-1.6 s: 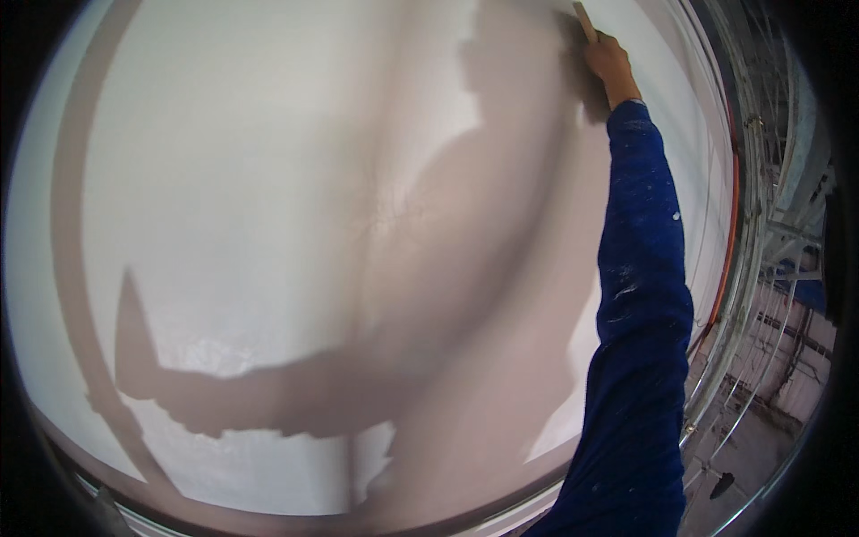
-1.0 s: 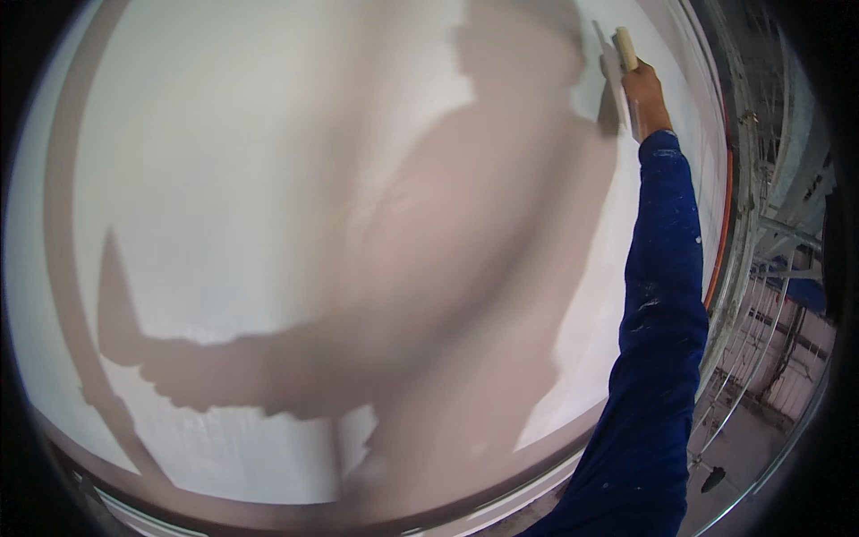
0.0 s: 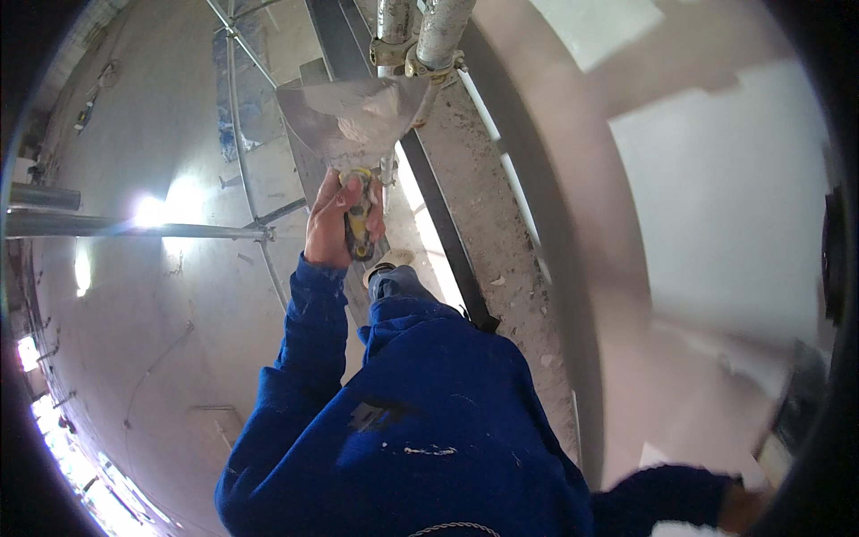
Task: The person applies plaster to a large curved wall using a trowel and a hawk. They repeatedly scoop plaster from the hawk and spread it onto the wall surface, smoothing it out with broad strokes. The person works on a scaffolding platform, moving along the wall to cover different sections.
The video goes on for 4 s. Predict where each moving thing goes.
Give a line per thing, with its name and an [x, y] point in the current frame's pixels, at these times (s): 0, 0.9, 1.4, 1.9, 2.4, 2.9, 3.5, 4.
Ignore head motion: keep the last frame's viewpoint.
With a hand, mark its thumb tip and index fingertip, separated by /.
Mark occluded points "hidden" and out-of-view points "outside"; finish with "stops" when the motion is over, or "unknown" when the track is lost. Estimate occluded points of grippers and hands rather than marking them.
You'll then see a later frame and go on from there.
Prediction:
wide rectangular skimming blade with wooden grip: hidden [584, 275] [697, 453] hidden hidden hidden [640, 328] hidden
putty knife with yellow-black handle: [354, 140] [518, 194] [513, 136] [533, 108] [511, 128] [487, 98] [591, 258] [586, 217]
left hand: [353, 180]/[366, 166] [485, 213]/[504, 215] [481, 160]/[482, 179] [497, 154]/[499, 167] [482, 163]/[486, 177] [461, 126]/[467, 142] [570, 253]/[562, 269] [558, 223]/[549, 259]

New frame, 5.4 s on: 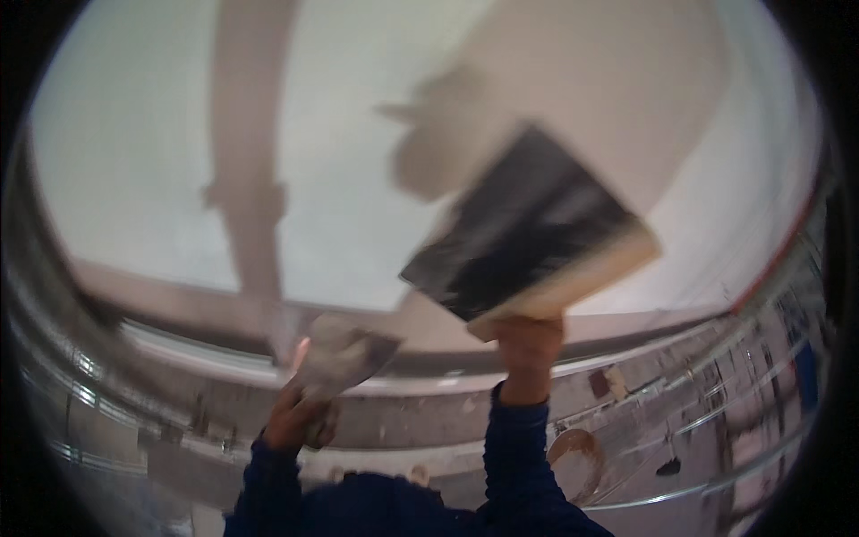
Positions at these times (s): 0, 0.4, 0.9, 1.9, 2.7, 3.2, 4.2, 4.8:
wide rectangular skimming blade with wooden grip: [533, 235] [480, 358] [437, 406] [618, 277] [727, 60] [704, 28] [702, 10] [688, 163]
putty knife with yellow-black handle: [336, 368] [383, 389] [357, 378] [290, 376] [272, 397] [261, 368] [231, 377] [344, 370]
left hand: [308, 404]/[317, 391] [371, 428]/[383, 413] [360, 405]/[347, 378] [305, 401]/[304, 387] [325, 423]/[318, 418] [301, 391]/[303, 397] [278, 407]/[278, 401] [357, 412]/[360, 400]
right hand: [495, 326]/[504, 287] [468, 403]/[464, 367] [473, 438]/[462, 406] [604, 317]/[612, 300] [731, 65]/[734, 51] [715, 54]/[715, 28] [704, 17]/[704, 1] [676, 218]/[692, 181]

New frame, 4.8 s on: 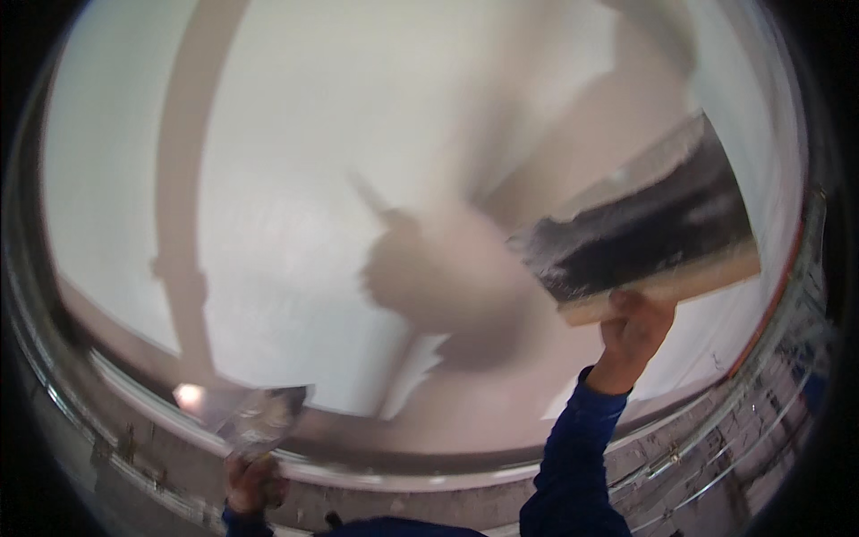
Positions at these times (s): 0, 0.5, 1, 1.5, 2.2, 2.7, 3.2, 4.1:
wide rectangular skimming blade with wooden grip: [642, 226] [411, 394] [356, 432] [459, 373] [708, 109] [658, 43] [708, 103] [652, 33]
putty knife with yellow-black handle: [255, 426] [298, 424] [289, 404] [259, 399] [249, 398] [236, 400] [221, 412] [220, 414]
left hand: [257, 465]/[266, 457] [311, 472]/[322, 468] [289, 423]/[270, 393] [278, 418]/[264, 399] [276, 428]/[270, 416] [269, 437]/[261, 428] [257, 448]/[246, 430] [259, 451]/[245, 433]
right hand: [624, 300]/[651, 250] [408, 418]/[399, 397] [388, 458]/[371, 412] [484, 402]/[503, 354] [711, 102]/[714, 91] [664, 56]/[667, 43] [710, 101]/[708, 91] [660, 50]/[656, 22]

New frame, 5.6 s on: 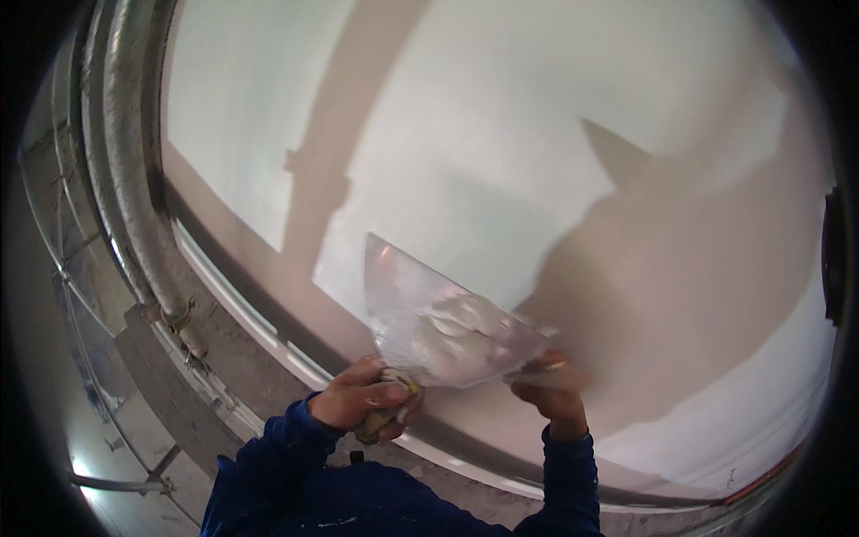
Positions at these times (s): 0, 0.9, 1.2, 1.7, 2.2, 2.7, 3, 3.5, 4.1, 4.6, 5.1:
wide rectangular skimming blade with wooden grip: [553, 368] hidden hidden [785, 137] [823, 253] [799, 131] [636, 64] [498, 294] [507, 427] [540, 461] [626, 471]
putty knife with yellow-black handle: [431, 336] [311, 301] [338, 308] [316, 300] [309, 308] [292, 313] [301, 319] [368, 360] [500, 383] [533, 427] [550, 431]
left hand: [396, 385]/[411, 380] [311, 360]/[326, 344] [338, 370]/[352, 351] [316, 348]/[331, 338] [319, 356]/[329, 352] [289, 363]/[302, 355] [312, 371]/[319, 371] [373, 413]/[381, 416] [487, 396]/[505, 372] [523, 429]/[539, 423] [546, 453]/[544, 454]

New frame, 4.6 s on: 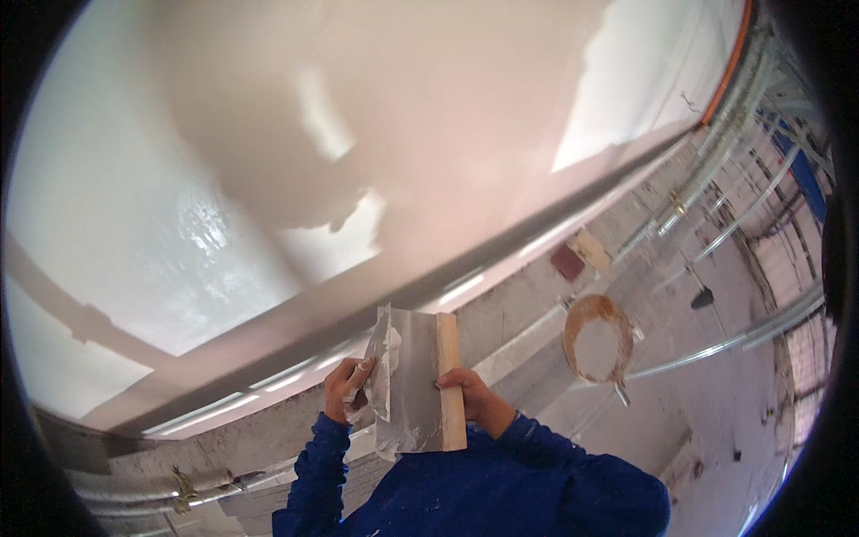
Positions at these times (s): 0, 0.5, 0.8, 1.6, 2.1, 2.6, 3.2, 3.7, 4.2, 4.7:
wide rectangular skimming blade with wooden grip: [424, 381] [558, 268] [558, 259] [584, 127] [491, 60] [518, 349] [532, 326] [592, 267] [600, 268] [495, 342]
putty knife with yellow-black handle: [377, 365] [417, 325] [504, 310] [451, 327] [348, 389] [417, 384] [455, 313] [532, 237] [536, 252] [440, 323]
left hand: [373, 373]/[376, 361] [436, 349]/[438, 347] [508, 339]/[508, 355] [465, 357]/[460, 351] [357, 419]/[368, 420] [409, 415]/[412, 427] [467, 346]/[466, 362] [546, 260]/[542, 252] [537, 273]/[536, 251] [433, 339]/[431, 315]
right hand: [442, 381]/[425, 380] [569, 280]/[561, 269] [570, 290]/[561, 269] [582, 160]/[580, 139] [492, 109]/[512, 63] [516, 380]/[524, 347] [548, 342]/[542, 332] [614, 267]/[594, 263] [629, 265]/[603, 259] [533, 364]/[509, 344]

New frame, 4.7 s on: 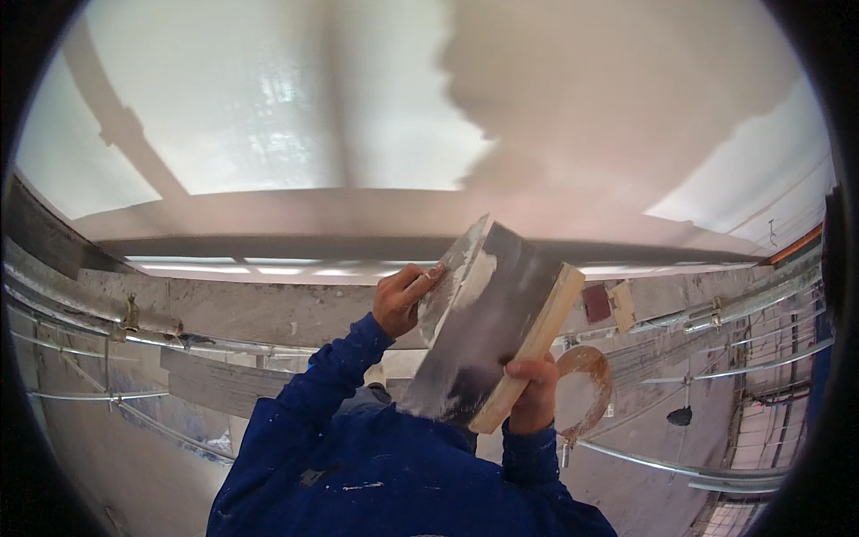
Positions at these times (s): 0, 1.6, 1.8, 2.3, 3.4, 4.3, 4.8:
wide rectangular skimming blade with wooden grip: [491, 329] [745, 52] [721, 16] [721, 5] hidden outside [523, 296]
putty knife with yellow-black handle: [448, 282] [349, 271] [335, 260] [316, 260] [312, 251] [290, 259] [364, 316]
left hand: [434, 294]/[445, 268] [357, 300]/[359, 310] [344, 296]/[345, 309] [329, 297]/[334, 310] [327, 295]/[332, 305] [309, 303]/[313, 311] [340, 357]/[353, 367]
right hand: [516, 372]/[504, 339] [736, 53]/[753, 34] [724, 31]/[742, 8] unknown

